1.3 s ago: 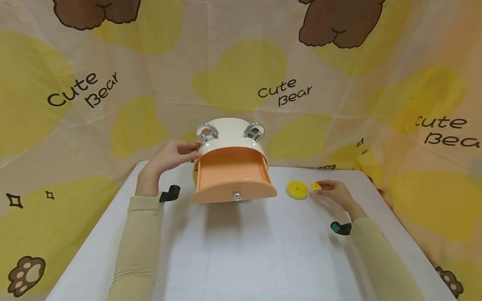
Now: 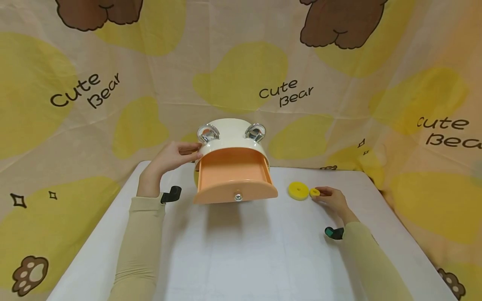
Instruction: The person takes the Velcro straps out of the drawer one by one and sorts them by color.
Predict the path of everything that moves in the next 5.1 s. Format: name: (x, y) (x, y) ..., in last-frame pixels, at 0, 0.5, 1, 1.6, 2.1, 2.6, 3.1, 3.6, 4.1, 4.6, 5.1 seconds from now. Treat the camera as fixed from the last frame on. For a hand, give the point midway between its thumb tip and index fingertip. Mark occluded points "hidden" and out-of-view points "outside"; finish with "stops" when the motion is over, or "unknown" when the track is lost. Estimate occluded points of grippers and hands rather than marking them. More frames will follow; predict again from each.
right hand: (312, 193) (312, 193) (313, 193) (320, 194) (316, 194) (303, 195) (294, 196) (287, 198) (273, 201) (253, 207) (238, 208)

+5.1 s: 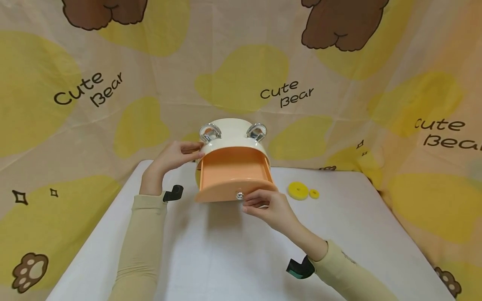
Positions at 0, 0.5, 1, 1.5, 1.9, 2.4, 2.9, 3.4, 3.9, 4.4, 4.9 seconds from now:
orange drawer: (236, 180) (236, 180) (237, 178) (236, 173) (236, 170) (234, 167) (234, 164) (233, 162) stops
right hand: (240, 207) (237, 203) (237, 198) (236, 189) (236, 184) (235, 178) (234, 174) (234, 170) stops

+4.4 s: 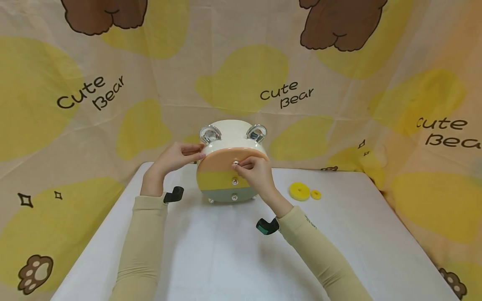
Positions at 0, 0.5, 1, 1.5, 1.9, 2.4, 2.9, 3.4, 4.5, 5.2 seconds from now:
right hand: (233, 168) (233, 168) (233, 168) (236, 177) (234, 183) (230, 186) (230, 184) (230, 184) (231, 193) (233, 200)

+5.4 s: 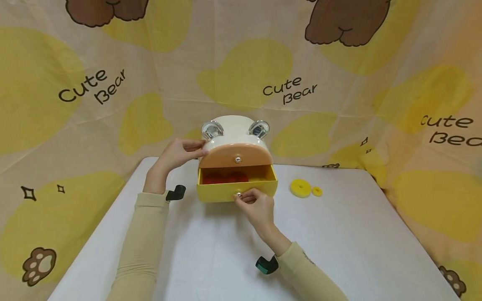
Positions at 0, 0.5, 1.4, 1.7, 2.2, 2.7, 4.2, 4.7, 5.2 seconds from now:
yellow drawer: (237, 186) (237, 189) (239, 194) stops
right hand: (234, 199) (236, 204) (238, 213) unknown

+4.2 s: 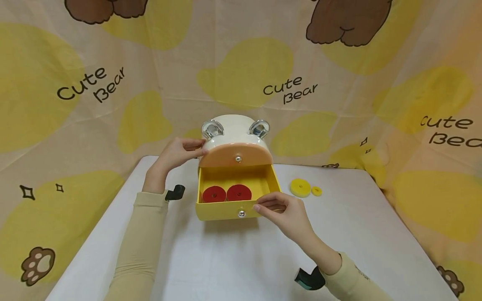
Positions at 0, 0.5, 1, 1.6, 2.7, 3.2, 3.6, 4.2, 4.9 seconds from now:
red Velcro roll: (239, 194) (239, 194) (239, 194) (239, 194) (239, 194) (238, 192) (239, 193) (240, 190) (244, 183)
right hand: (254, 207) (255, 186) (244, 180) (236, 185) (236, 192) (236, 193) (237, 194) (237, 192) (238, 184)

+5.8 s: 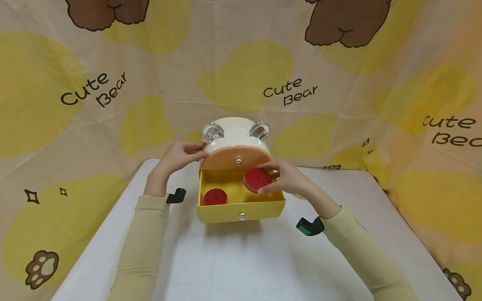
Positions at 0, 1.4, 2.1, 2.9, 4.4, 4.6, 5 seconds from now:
red Velcro roll: (258, 180) (296, 178) (302, 186) (305, 199) (306, 204) stops
right hand: (254, 180) (292, 178) (300, 186) (302, 198) (304, 205) stops

